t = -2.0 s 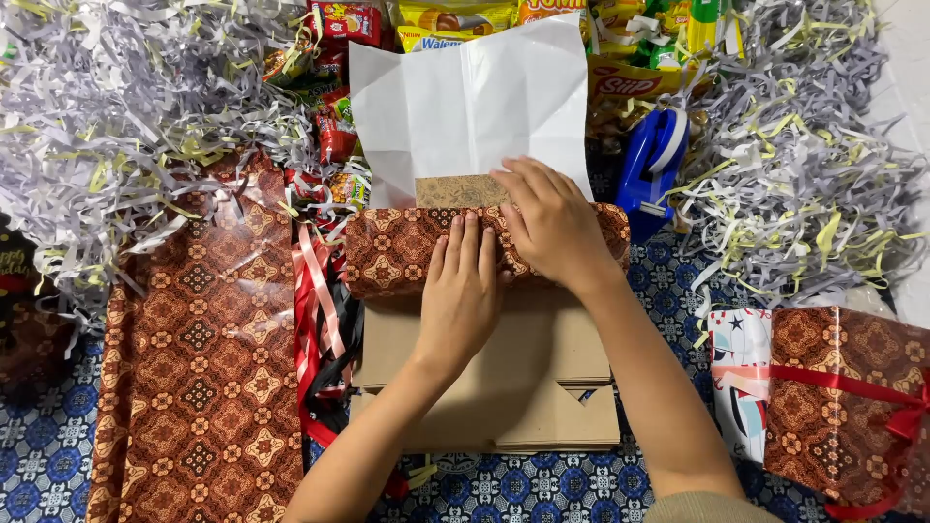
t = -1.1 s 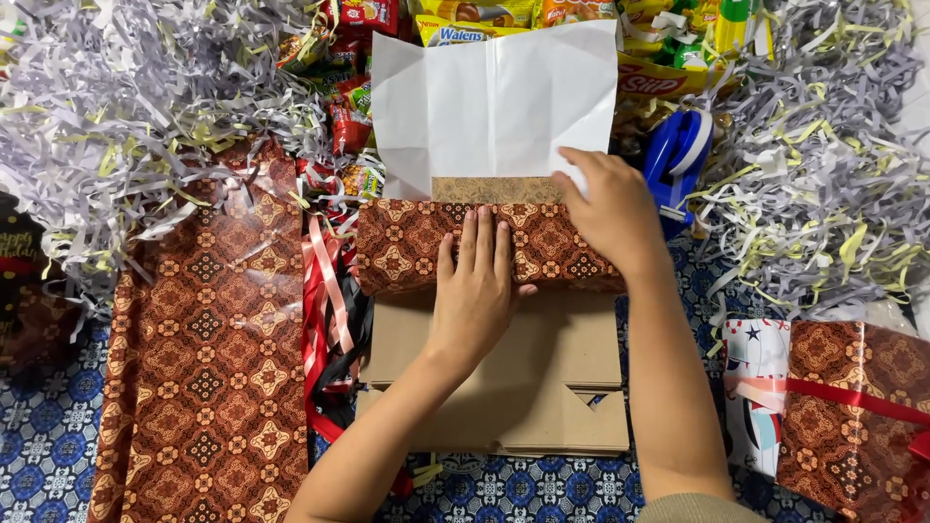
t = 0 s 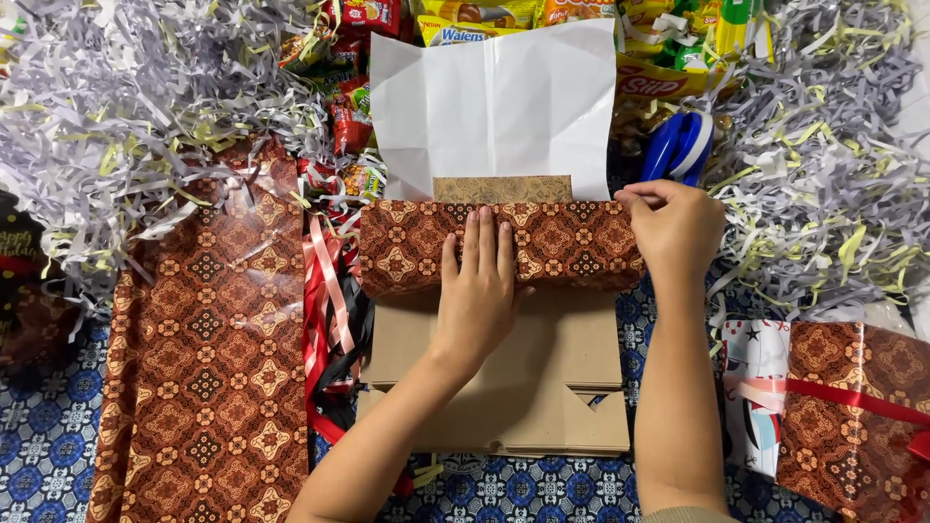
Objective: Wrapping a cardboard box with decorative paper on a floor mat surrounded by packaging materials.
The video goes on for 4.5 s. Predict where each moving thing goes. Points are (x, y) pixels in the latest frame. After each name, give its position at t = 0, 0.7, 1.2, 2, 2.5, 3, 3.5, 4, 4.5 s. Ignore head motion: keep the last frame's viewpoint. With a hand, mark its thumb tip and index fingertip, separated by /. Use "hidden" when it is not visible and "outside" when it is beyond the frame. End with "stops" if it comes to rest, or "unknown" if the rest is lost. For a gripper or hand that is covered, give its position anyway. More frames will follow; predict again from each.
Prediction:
left hand: (533, 291)/(505, 227) (480, 272)/(498, 224) (384, 291)/(371, 266) (500, 290)/(488, 235) (488, 264)/(491, 235) (486, 266)/(486, 233) (480, 249)/(487, 236) (494, 261)/(490, 239) (497, 261)/(491, 240)
right hand: (627, 196)/(631, 190) (480, 281)/(484, 206) (469, 272)/(478, 218) (504, 276)/(485, 219) (470, 122)/(465, 81) (472, 82)/(484, 27) (497, 149)/(508, 146) (626, 155)/(696, 130) (575, 165)/(608, 151)

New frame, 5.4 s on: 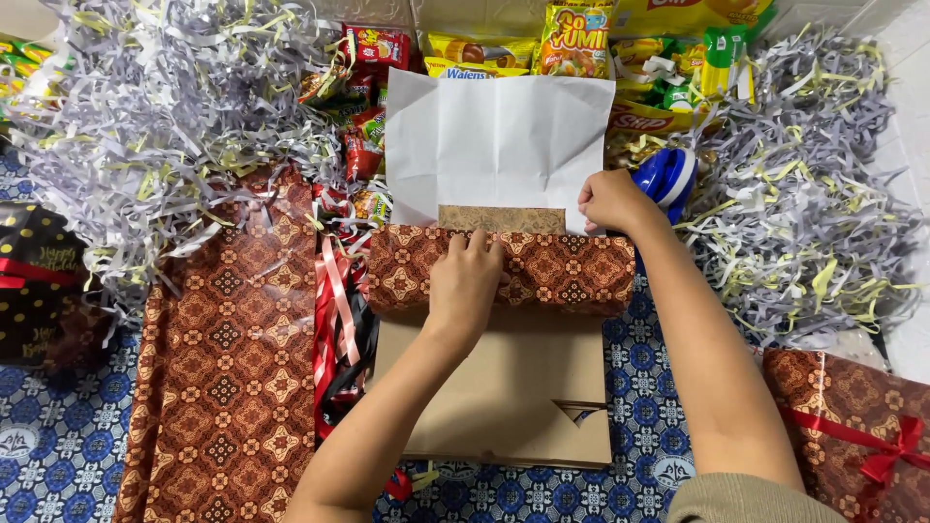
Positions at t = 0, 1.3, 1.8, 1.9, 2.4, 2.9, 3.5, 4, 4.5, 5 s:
brown batik wrapping paper sheet with white back: (500, 240) (498, 239) (497, 237) (497, 238) (500, 231) (510, 237) (514, 250) (507, 247) (518, 258) (517, 259)
left hand: (488, 261)/(490, 255) (418, 209)/(413, 211) (444, 107)/(444, 92) (473, 122)/(469, 81) (498, 108)/(494, 83) (499, 240)/(509, 238) (500, 275)/(510, 247) (501, 285)/(505, 255) (485, 302)/(507, 269) (487, 297)/(501, 286)
right hand: (582, 215)/(581, 214) (479, 254)/(492, 213) (481, 252)/(493, 205) (481, 252)/(493, 205) (484, 246)/(493, 201) (495, 265)/(511, 254) (596, 276)/(601, 279) (624, 245)/(630, 227) (643, 209)/(625, 206) (571, 267)/(553, 239)

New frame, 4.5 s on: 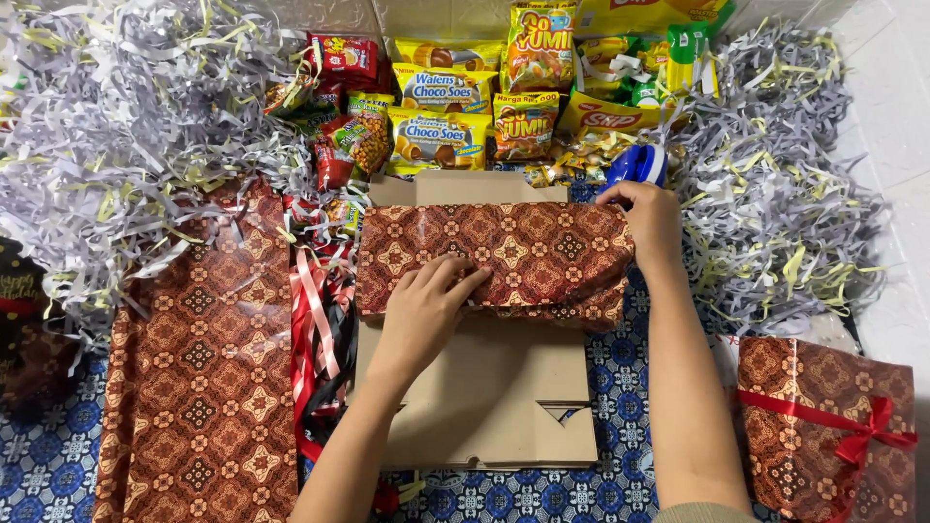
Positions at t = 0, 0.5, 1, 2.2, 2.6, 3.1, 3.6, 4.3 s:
brown batik wrapping paper sheet with white back: (494, 261) (490, 262) (480, 255) (484, 253) (473, 261) (475, 258) (475, 260) (478, 274)
left hand: (463, 308)/(483, 273) (464, 302)/(477, 291) (418, 266)/(391, 237) (384, 268)/(366, 265) (371, 278)/(314, 242) (460, 307)/(473, 273) (451, 303)/(472, 276) (455, 316)/(479, 294)
right hand: (616, 205)/(597, 203) (544, 268)/(525, 241) (514, 282)/(476, 270) (514, 284)/(486, 266) (506, 288)/(475, 272) (510, 314)/(489, 271) (592, 255)/(597, 255) (605, 249)/(600, 250)

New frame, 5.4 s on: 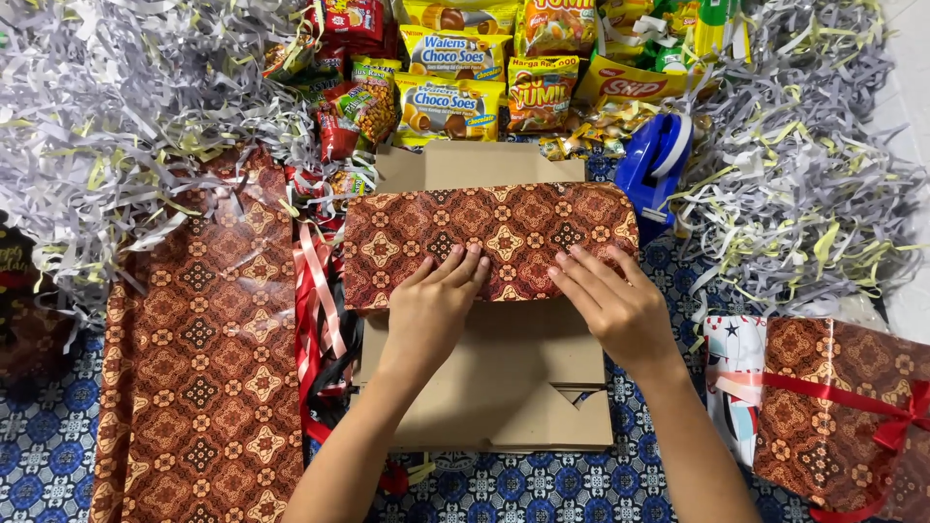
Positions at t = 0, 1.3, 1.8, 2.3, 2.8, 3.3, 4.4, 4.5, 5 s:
left hand: (466, 286)/(488, 264) (465, 281)/(492, 266) (460, 280)/(488, 266) (464, 286)/(492, 266) (474, 290)/(490, 263) (479, 284)/(493, 279) (389, 278)/(353, 272) (385, 280)/(359, 282) (380, 301)/(348, 238)
right hand: (581, 277)/(551, 269) (611, 294)/(650, 244) (610, 282)/(605, 279) (639, 244)/(625, 250) (623, 245)/(631, 232) (630, 240)/(637, 232) (514, 294)/(505, 291) stops

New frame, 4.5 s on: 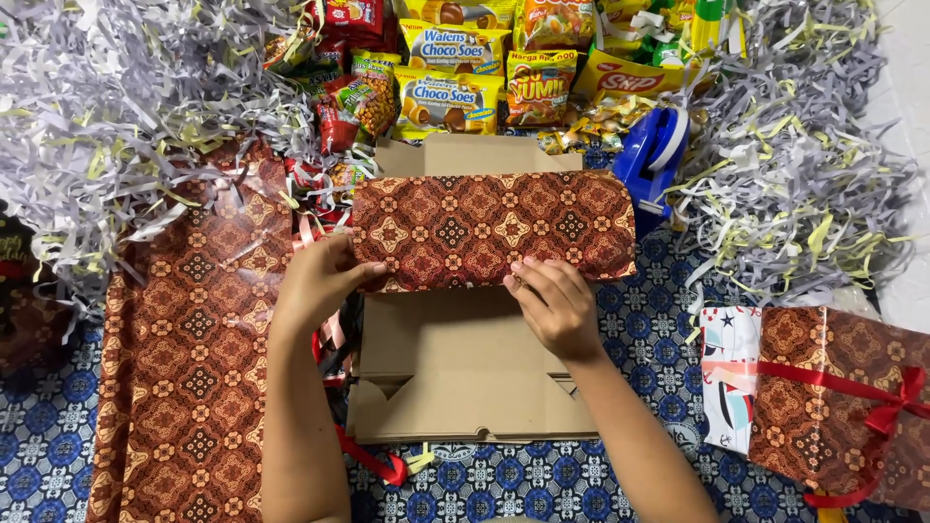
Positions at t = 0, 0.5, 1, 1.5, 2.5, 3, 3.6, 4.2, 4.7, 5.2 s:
left hand: (385, 269)/(358, 271) (379, 289)/(348, 225) (497, 283)/(518, 271) (495, 281)/(516, 271) (498, 277)/(514, 270) (500, 274)/(514, 272) (499, 279)/(510, 278) stops
right hand: (514, 281)/(504, 279) (514, 280)/(502, 279) (521, 289)/(519, 288) (612, 276)/(612, 272) (612, 268)/(613, 271) (616, 255)/(604, 258) (612, 212)/(606, 196) (608, 185)/(602, 182) (534, 229)/(535, 199) (520, 275)/(515, 256)

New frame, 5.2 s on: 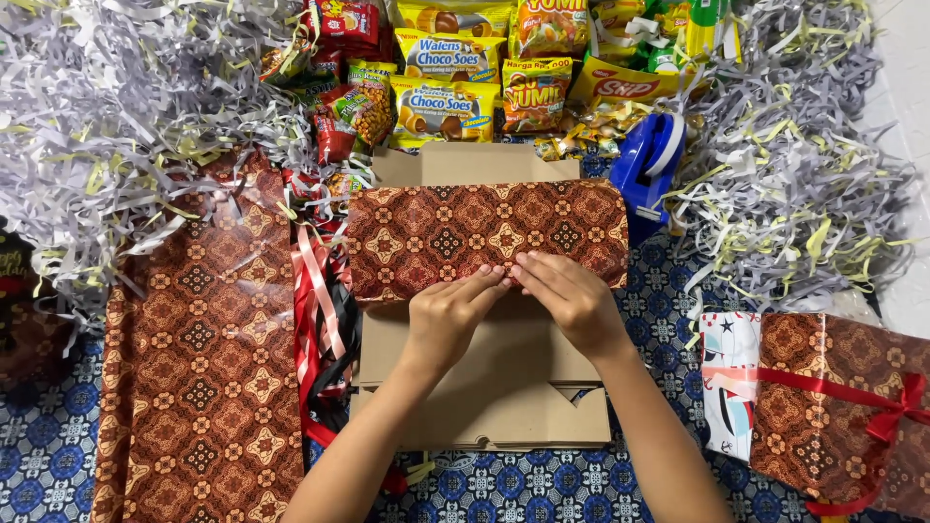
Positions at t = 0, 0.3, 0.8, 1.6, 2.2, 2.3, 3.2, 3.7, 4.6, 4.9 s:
left hand: (492, 290)/(505, 288) (474, 268)/(467, 251) (377, 182)/(350, 176) (350, 175)/(335, 176) (383, 290)/(361, 279) (386, 290)/(362, 277) (498, 281)/(513, 274) stops
right hand: (519, 287)/(513, 269) (521, 283)/(515, 270) (520, 283)/(514, 270) (519, 279)/(515, 269) (521, 279)/(517, 270) (520, 280)/(516, 269) (584, 259)/(595, 242) (625, 224)/(620, 230) (565, 281)/(569, 244) (562, 287)/(562, 269)

